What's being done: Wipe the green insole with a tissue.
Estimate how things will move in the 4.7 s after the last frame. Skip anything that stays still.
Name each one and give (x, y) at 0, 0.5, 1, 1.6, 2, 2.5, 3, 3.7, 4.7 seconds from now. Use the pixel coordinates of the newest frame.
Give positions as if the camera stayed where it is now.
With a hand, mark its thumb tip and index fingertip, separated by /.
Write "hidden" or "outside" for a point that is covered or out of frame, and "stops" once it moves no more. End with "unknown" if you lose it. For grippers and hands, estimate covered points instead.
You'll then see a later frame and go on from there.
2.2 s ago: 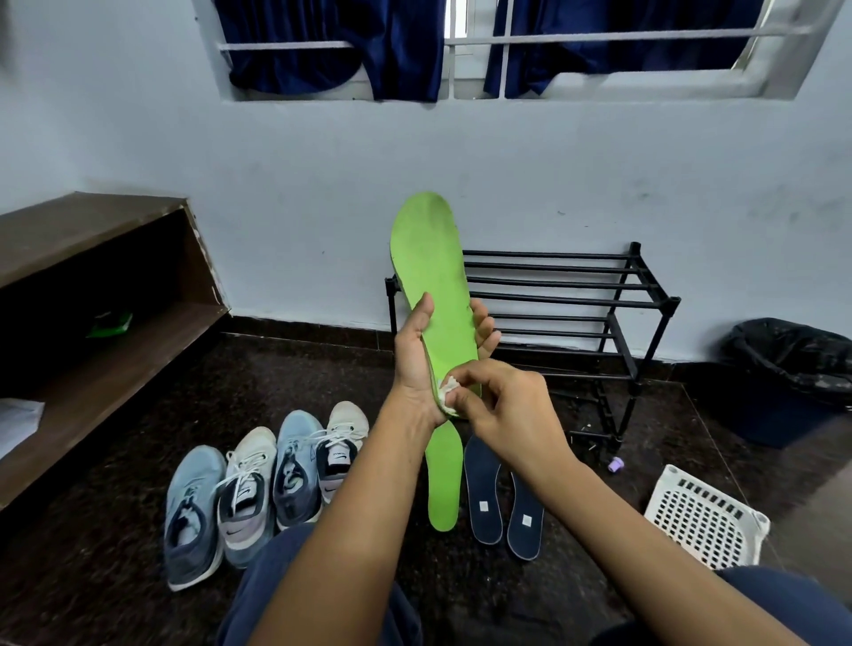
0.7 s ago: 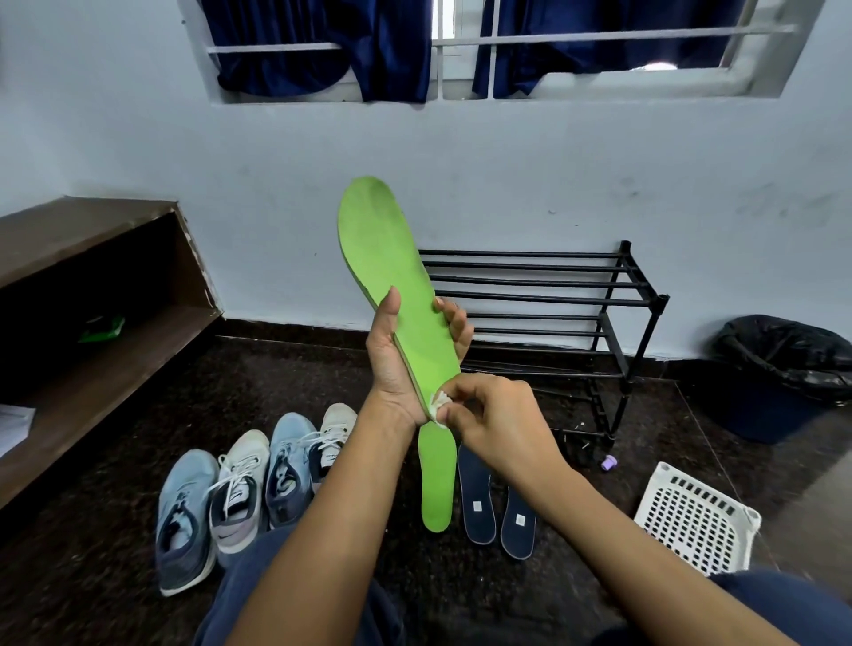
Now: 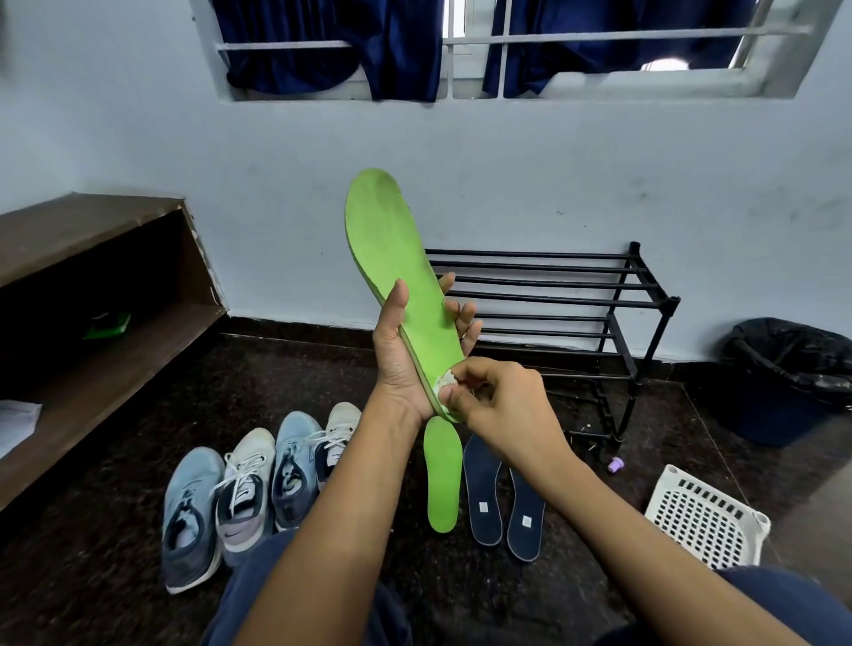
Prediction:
green insole: (415, 294) (406, 295) (436, 309) (468, 324) (464, 324) (455, 324) (481, 330) (470, 321) (473, 323)
small crumpled white tissue: (445, 385) (440, 392) (458, 379) (490, 352) (479, 375) (468, 385) (507, 344) (484, 363) (485, 352)
left hand: (420, 281)/(465, 283) (390, 275)/(456, 289) (437, 282)/(479, 291) (481, 301)/(514, 322) (472, 306)/(506, 316) (456, 310)/(500, 315) (491, 322)/(523, 320) (480, 299)/(514, 310) (483, 299)/(518, 310)
right hand: (440, 389)/(439, 386) (435, 400)/(440, 393) (451, 385)/(455, 382) (486, 350)/(491, 348) (473, 374)/(477, 371) (464, 386)/(467, 386) (502, 339)/(503, 340) (477, 363)/(485, 363) (483, 347)/(490, 345)

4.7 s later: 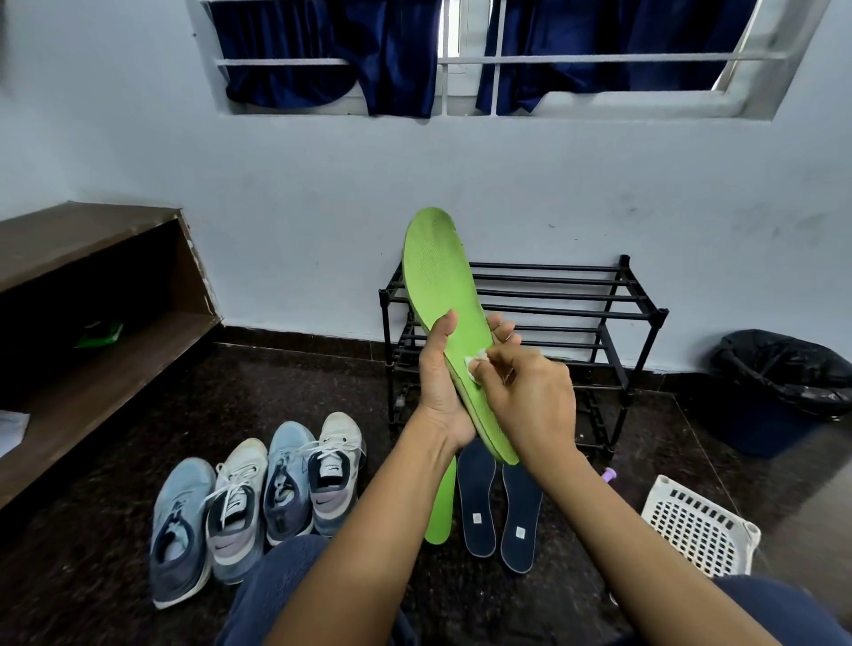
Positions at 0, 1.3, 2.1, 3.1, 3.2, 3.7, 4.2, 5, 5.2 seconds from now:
green insole: (465, 334) (459, 339) (430, 337) (463, 319) (468, 326) (430, 328) (464, 339) (465, 346) (447, 337)
small crumpled white tissue: (477, 362) (449, 371) (441, 407) (471, 375) (481, 351) (452, 391) (470, 373) (468, 374) (454, 382)
left hand: (474, 310)/(508, 322) (454, 316)/(501, 333) (418, 305)/(473, 316) (473, 305)/(511, 323) (479, 308)/(516, 325) (430, 302)/(477, 309) (476, 317)/(509, 322) (486, 323)/(510, 333) (459, 314)/(494, 321)
right hand: (475, 358)/(481, 356) (459, 376)/(446, 367) (453, 402)/(438, 399) (484, 374)/(475, 366) (493, 352)/(488, 346) (452, 391)/(449, 386) (474, 375)/(472, 368) (471, 379)/(469, 371) (452, 390)/(450, 381)

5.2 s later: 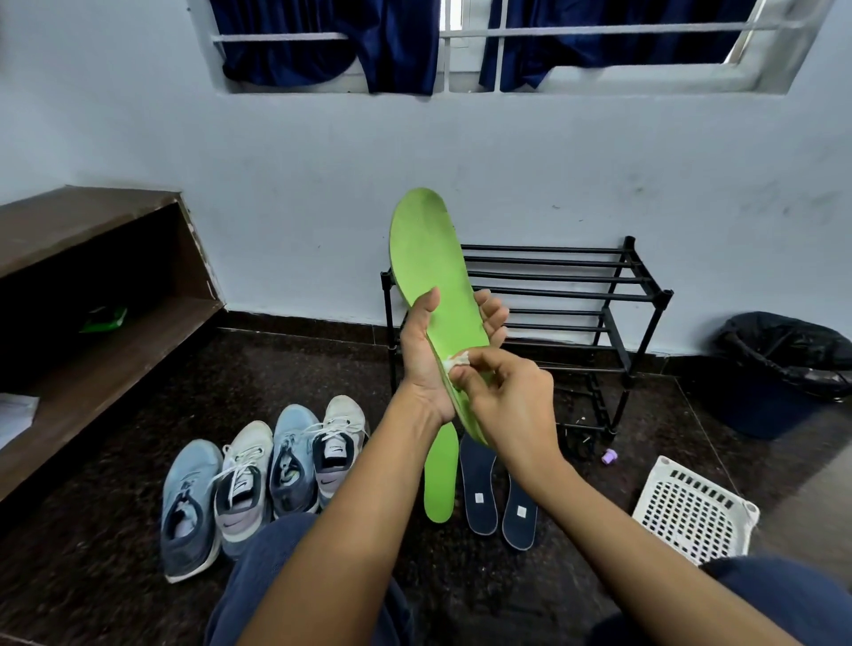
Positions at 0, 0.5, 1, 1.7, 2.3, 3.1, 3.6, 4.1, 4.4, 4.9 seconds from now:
green insole: (450, 316) (480, 341) (462, 319) (456, 322) (470, 321) (438, 323) (429, 320) (458, 325) (446, 327) (438, 339)
small crumpled white tissue: (457, 361) (491, 332) (472, 359) (470, 357) (495, 336) (470, 345) (444, 371) (458, 349) (443, 368) (432, 382)
left hand: (461, 291)/(497, 300) (491, 316)/(525, 329) (463, 299)/(501, 310) (476, 294)/(500, 309) (477, 304)/(506, 314) (424, 276)/(478, 269) (411, 274)/(470, 263) (458, 286)/(508, 285) (443, 278)/(490, 280) (440, 286)/(483, 298)
right hand: (455, 369)/(453, 360) (501, 330)/(498, 324) (475, 358)/(476, 349) (472, 357)/(473, 353) (495, 330)/(494, 327) (475, 344)/(478, 334) (448, 378)/(441, 369) (464, 355)/(459, 344) (440, 370)/(435, 362) (433, 385)/(425, 378)

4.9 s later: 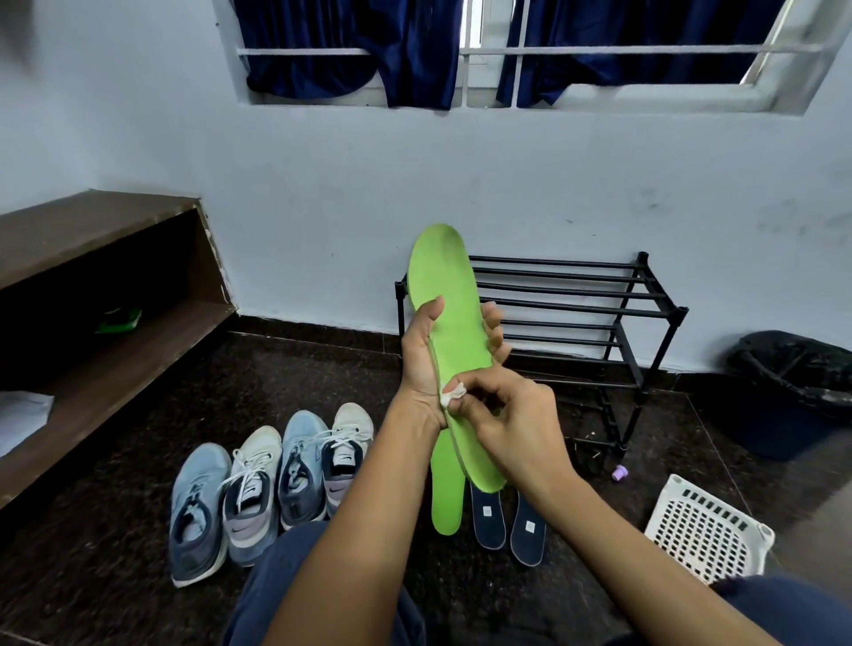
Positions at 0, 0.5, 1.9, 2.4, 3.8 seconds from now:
green insole: (459, 352) (495, 362) (482, 371) (481, 356) (449, 357)
small crumpled white tissue: (453, 394) (485, 378) (481, 357) (472, 384) (434, 384)
left hand: (464, 299)/(504, 312) (496, 324)/(534, 342) (502, 325)/(535, 330) (493, 318)/(526, 333) (454, 308)/(493, 320)
right hand: (453, 397)/(446, 390) (481, 385)/(473, 376) (489, 361)/(483, 350) (473, 387)/(462, 375) (436, 387)/(429, 379)

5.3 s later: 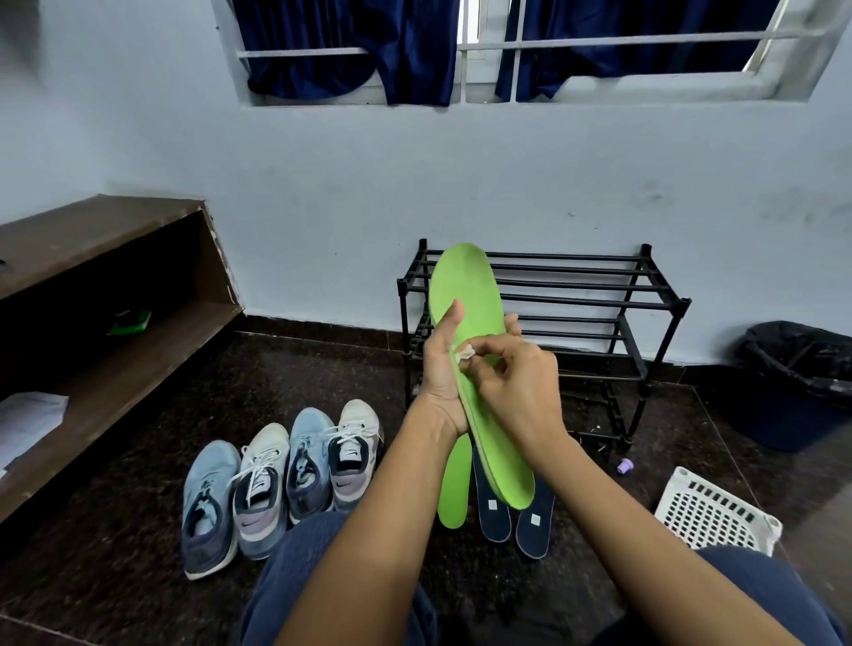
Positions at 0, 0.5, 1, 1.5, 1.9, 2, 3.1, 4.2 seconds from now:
green insole: (473, 377) (472, 342) (464, 347) (492, 376) (470, 345) (458, 349) (447, 353) (449, 350)
small crumpled white tissue: (465, 354) (461, 366) (457, 375) (488, 354) (465, 366) (457, 378) (453, 393) (452, 377)
left hand: (469, 303)/(515, 325) (473, 294)/(509, 309) (463, 292)/(503, 311) (494, 310)/(528, 332) (472, 297)/(515, 315) (452, 290)/(493, 301) (434, 287)/(472, 296) (421, 276)/(482, 277)
right hand: (466, 361)/(457, 352) (461, 371)/(453, 361) (462, 379)/(451, 371) (495, 357)/(483, 346) (468, 373)/(460, 362) (457, 383)/(450, 373) (447, 396)/(441, 388) (468, 389)/(458, 379)

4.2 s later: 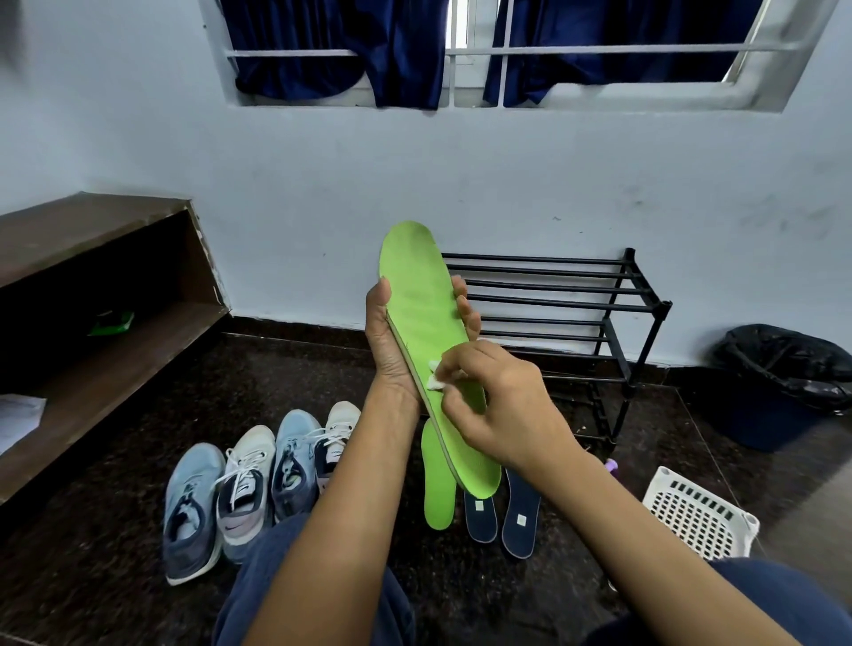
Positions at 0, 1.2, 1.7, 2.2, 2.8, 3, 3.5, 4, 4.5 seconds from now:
green insole: (433, 350) (483, 376) (445, 362) (473, 376) (492, 388) (464, 387) (497, 394) (467, 382) (464, 380)
small crumpled white tissue: (435, 377) (487, 354) (470, 387) (475, 354) (488, 353) (461, 374) (490, 344) (467, 374) (457, 377)
left hand: (404, 277)/(466, 278) (476, 298)/(520, 315) (421, 292)/(471, 295) (463, 299)/(503, 312) (490, 320)/(527, 333) (467, 314)/(501, 319) (504, 341)/(531, 327) (471, 305)/(503, 313) (470, 317)/(507, 308)
right hand: (452, 389)/(441, 379) (491, 352)/(491, 348) (466, 384)/(465, 385) (476, 352)/(477, 349) (489, 352)/(490, 348) (467, 377)/(459, 366) (497, 345)/(493, 336) (470, 370)/(464, 367) (462, 375)/(459, 373)

